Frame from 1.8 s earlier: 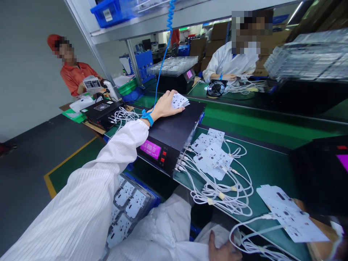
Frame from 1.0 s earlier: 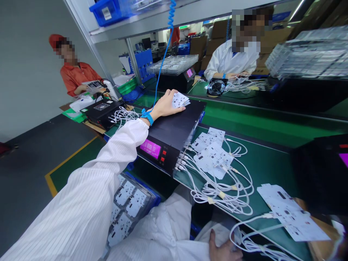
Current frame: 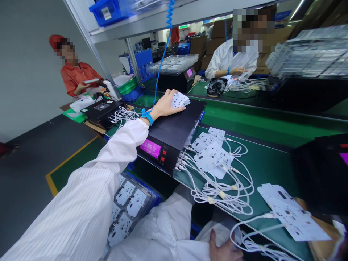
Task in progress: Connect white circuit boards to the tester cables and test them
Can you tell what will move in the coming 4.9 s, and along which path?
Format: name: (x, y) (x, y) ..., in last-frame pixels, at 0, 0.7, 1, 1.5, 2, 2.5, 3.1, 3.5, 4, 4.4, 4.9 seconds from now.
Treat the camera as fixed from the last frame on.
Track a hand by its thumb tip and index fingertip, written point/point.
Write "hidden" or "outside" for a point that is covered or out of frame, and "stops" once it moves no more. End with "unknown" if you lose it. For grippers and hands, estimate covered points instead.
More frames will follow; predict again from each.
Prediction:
bunch of white circuit boards: (215, 158) (215, 158) (215, 158) (215, 158) (215, 158) (215, 158) (214, 159) (212, 158) (220, 167) (238, 152) (247, 146)
left hand: (183, 110)/(179, 94) (183, 110)/(179, 94) (183, 110)/(179, 94) (183, 110)/(179, 94) (184, 110)/(179, 95) (189, 110)/(179, 91) (192, 111)/(188, 91) (197, 111)/(197, 99) (229, 159)/(219, 167) (243, 158)/(215, 165) (238, 161)/(238, 170)
right hand: (214, 227)/(234, 233) (215, 228)/(234, 232) (215, 228)/(234, 233) (214, 227)/(234, 234) (215, 230)/(236, 235) (190, 208)/(189, 195) (214, 147)/(216, 143) (210, 149)/(216, 154) (228, 166)/(215, 155) (250, 156)/(242, 153) (261, 147)/(260, 147)

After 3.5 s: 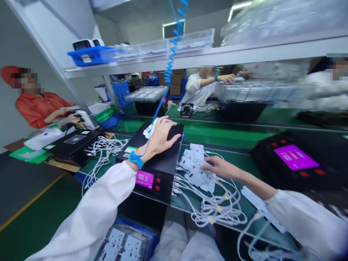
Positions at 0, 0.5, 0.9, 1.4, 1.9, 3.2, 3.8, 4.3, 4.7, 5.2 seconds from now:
bunch of white circuit boards: (200, 174) (211, 183) (220, 165) (224, 158) (220, 151) (218, 166) (227, 151) (233, 144) (232, 143) (229, 142)
bundle of white tester cables: (215, 205) (212, 208) (216, 209) (215, 203) (219, 203) (218, 209) (222, 197) (222, 200) (222, 198) (222, 195)
left hand: (180, 135)/(178, 126) (216, 174)/(210, 182) (226, 171)/(206, 181) (222, 173)/(224, 181) (221, 170)/(221, 176) (221, 167)/(222, 178) (230, 153)/(225, 164) (237, 162)/(235, 164) (234, 161)/(232, 162) (231, 162)/(229, 159)
right hand: (197, 166)/(203, 169) (216, 180)/(203, 171) (228, 167)/(222, 165) (233, 158)/(232, 157) (232, 147)/(232, 145) (224, 159)/(214, 159) (237, 149)/(234, 149) (253, 138)/(245, 142) (251, 138)/(243, 143) (241, 138)/(238, 142)

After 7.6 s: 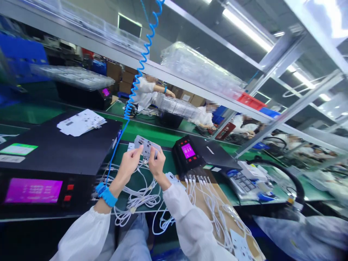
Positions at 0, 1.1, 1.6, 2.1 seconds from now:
bunch of white circuit boards: (147, 148) (165, 144) (161, 142) (157, 139)
left hand: (144, 146)/(138, 157) (135, 159)/(129, 145) (139, 138)/(140, 140) (147, 142)/(146, 151)
right hand: (154, 148)/(148, 148) (171, 142)/(171, 143) unknown

